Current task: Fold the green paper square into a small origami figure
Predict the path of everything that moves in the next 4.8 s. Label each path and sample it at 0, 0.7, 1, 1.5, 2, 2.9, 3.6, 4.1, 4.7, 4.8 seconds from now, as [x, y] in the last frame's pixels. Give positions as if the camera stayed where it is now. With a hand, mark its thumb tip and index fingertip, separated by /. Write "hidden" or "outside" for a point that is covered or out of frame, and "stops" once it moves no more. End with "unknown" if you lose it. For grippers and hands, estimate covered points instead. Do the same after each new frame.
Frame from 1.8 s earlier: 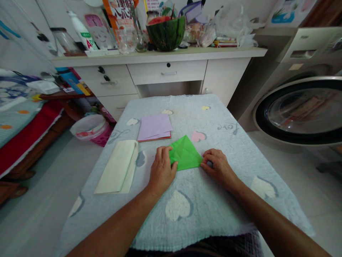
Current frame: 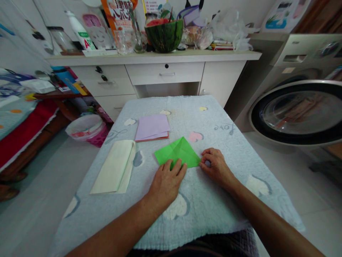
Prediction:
left hand: [176, 176]/[186, 166] [191, 190]/[190, 167] [191, 190]/[190, 167] [191, 189]/[190, 167] [191, 189]/[190, 167] [191, 188]/[190, 167] [188, 188]/[185, 168] [188, 188]/[185, 168] [187, 188]/[184, 169] [185, 192]/[184, 169]
right hand: [201, 163]/[202, 165] [207, 162]/[204, 160] [208, 161]/[206, 158] [202, 163]/[203, 158] [209, 159]/[204, 157] [206, 159]/[200, 156] [196, 176]/[185, 168] [195, 177]/[185, 169] [189, 181]/[184, 169] [189, 182]/[184, 168]

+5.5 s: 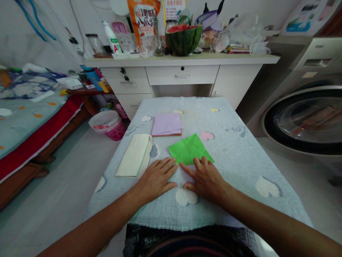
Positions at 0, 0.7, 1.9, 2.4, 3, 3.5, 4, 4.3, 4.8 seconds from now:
green origami paper: [190, 150] [191, 151] [188, 151] [187, 143] [189, 148] stops
left hand: [176, 185]/[178, 166] [175, 184]/[178, 167] [172, 153]/[176, 147] [168, 154]/[175, 146] [175, 160]/[182, 157] [181, 168]/[187, 167] [189, 170]/[187, 169] [186, 165]/[185, 168] [184, 161]/[186, 155]
right hand: [184, 186]/[182, 164] [208, 185]/[205, 166] [193, 161]/[187, 149] [208, 154]/[200, 154] [210, 162]/[202, 160] [210, 162]/[207, 150] [207, 161]/[203, 160] [208, 160]/[205, 159] [208, 160]/[206, 160]

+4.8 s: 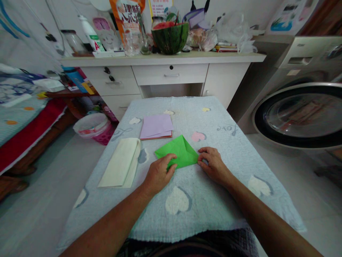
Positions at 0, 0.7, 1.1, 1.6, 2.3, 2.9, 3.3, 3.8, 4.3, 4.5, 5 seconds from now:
left hand: [174, 165]/[177, 158] [171, 162]/[172, 158] [170, 161]/[170, 156] [169, 160]/[169, 154] [170, 160]/[169, 154] [171, 160]/[175, 158] [176, 166]/[178, 166] [186, 180]/[186, 163] [186, 179]/[186, 163] [186, 179]/[187, 163] [185, 179]/[189, 164]

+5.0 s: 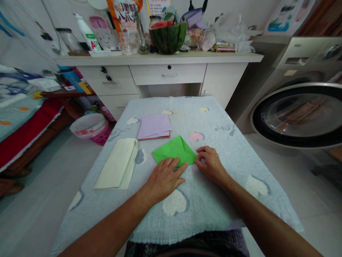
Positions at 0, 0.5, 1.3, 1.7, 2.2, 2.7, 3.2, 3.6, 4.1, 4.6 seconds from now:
right hand: [197, 161]/[197, 163] [196, 160]/[197, 162] [197, 159]/[197, 161] [197, 159]/[198, 161] [199, 157]/[200, 154] [195, 159]/[198, 154] [195, 158]/[198, 154] [199, 157]/[198, 154] [198, 168]/[186, 166] [189, 171]/[183, 167]

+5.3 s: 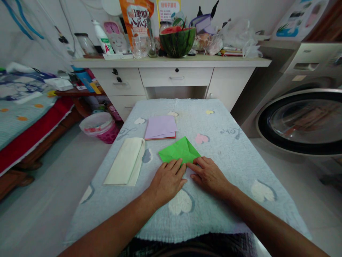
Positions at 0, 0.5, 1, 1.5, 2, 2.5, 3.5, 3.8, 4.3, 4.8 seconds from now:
left hand: [185, 179]/[185, 166] [171, 182]/[175, 168] [172, 184]/[174, 170] [171, 182]/[174, 173] [167, 181]/[172, 173] [167, 180]/[172, 173] [173, 172]/[170, 152] [171, 174]/[173, 154] [174, 175]/[179, 176] [184, 177]/[183, 177]
right hand: [192, 175]/[187, 167] [184, 185]/[179, 167] [180, 188]/[175, 168] [180, 187]/[175, 168] [191, 188]/[186, 168] [208, 180]/[203, 165] [188, 164]/[182, 152] [194, 162]/[188, 164] [201, 156]/[197, 161] [204, 175]/[195, 162]

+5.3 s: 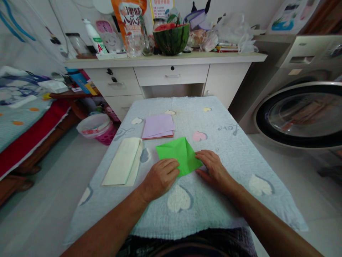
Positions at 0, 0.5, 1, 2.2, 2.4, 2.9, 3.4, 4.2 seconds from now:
left hand: [177, 173]/[178, 175] [178, 175]/[180, 175] [176, 168]/[174, 168] [170, 164]/[171, 154] [170, 164]/[170, 155] [172, 165]/[173, 164] [172, 170]/[176, 166] [178, 175]/[179, 166]
right hand: [198, 169]/[194, 158] [198, 166]/[195, 166] [201, 165]/[199, 166] stops

